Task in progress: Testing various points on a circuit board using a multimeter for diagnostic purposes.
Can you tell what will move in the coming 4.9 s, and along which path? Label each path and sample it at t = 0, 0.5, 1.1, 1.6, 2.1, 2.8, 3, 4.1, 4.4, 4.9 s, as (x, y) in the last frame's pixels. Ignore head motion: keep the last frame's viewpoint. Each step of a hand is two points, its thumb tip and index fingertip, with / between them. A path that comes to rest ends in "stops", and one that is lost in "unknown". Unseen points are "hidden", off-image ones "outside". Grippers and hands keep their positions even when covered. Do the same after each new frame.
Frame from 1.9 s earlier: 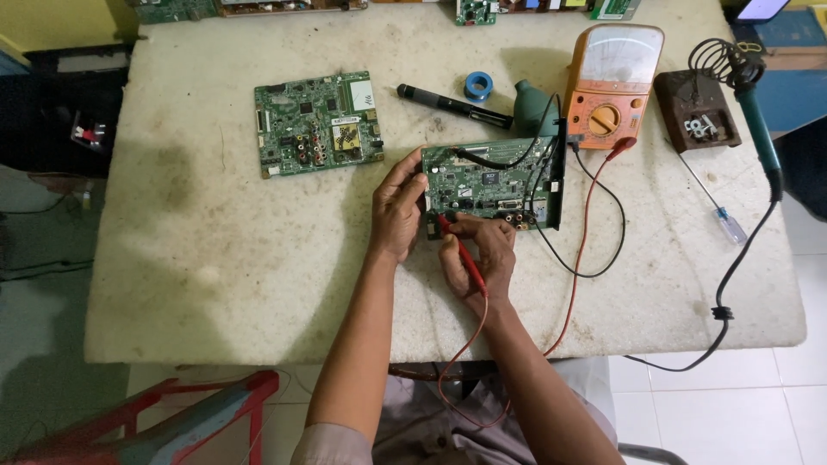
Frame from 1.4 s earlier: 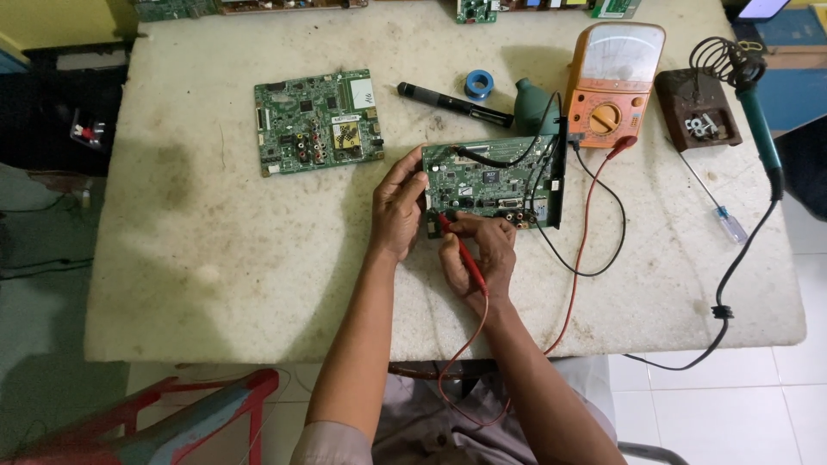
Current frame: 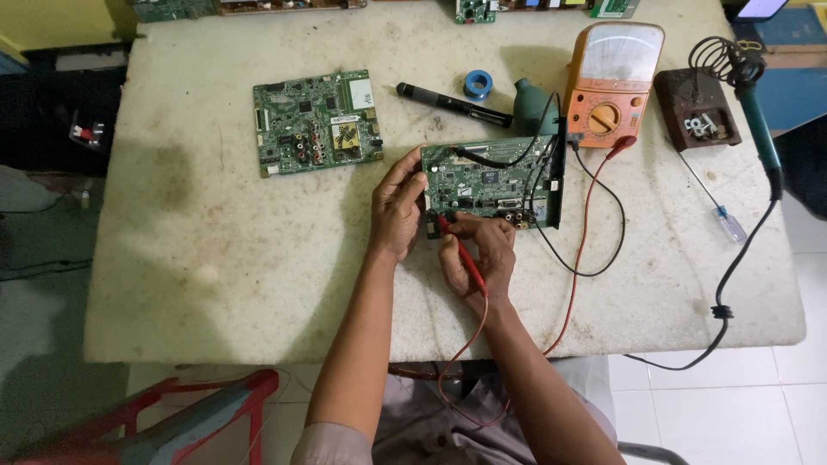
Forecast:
red multimeter test probe: (465, 256) (465, 257) (465, 257) (466, 256) (465, 257) (480, 268) (479, 282) (471, 273) stops
right hand: (450, 237)/(453, 230) (451, 239)/(451, 233) (449, 237)/(450, 232) (449, 238)/(451, 233) (449, 237)/(451, 231) (467, 247)/(468, 239) (463, 261)/(466, 251) (454, 257)/(456, 245) stops

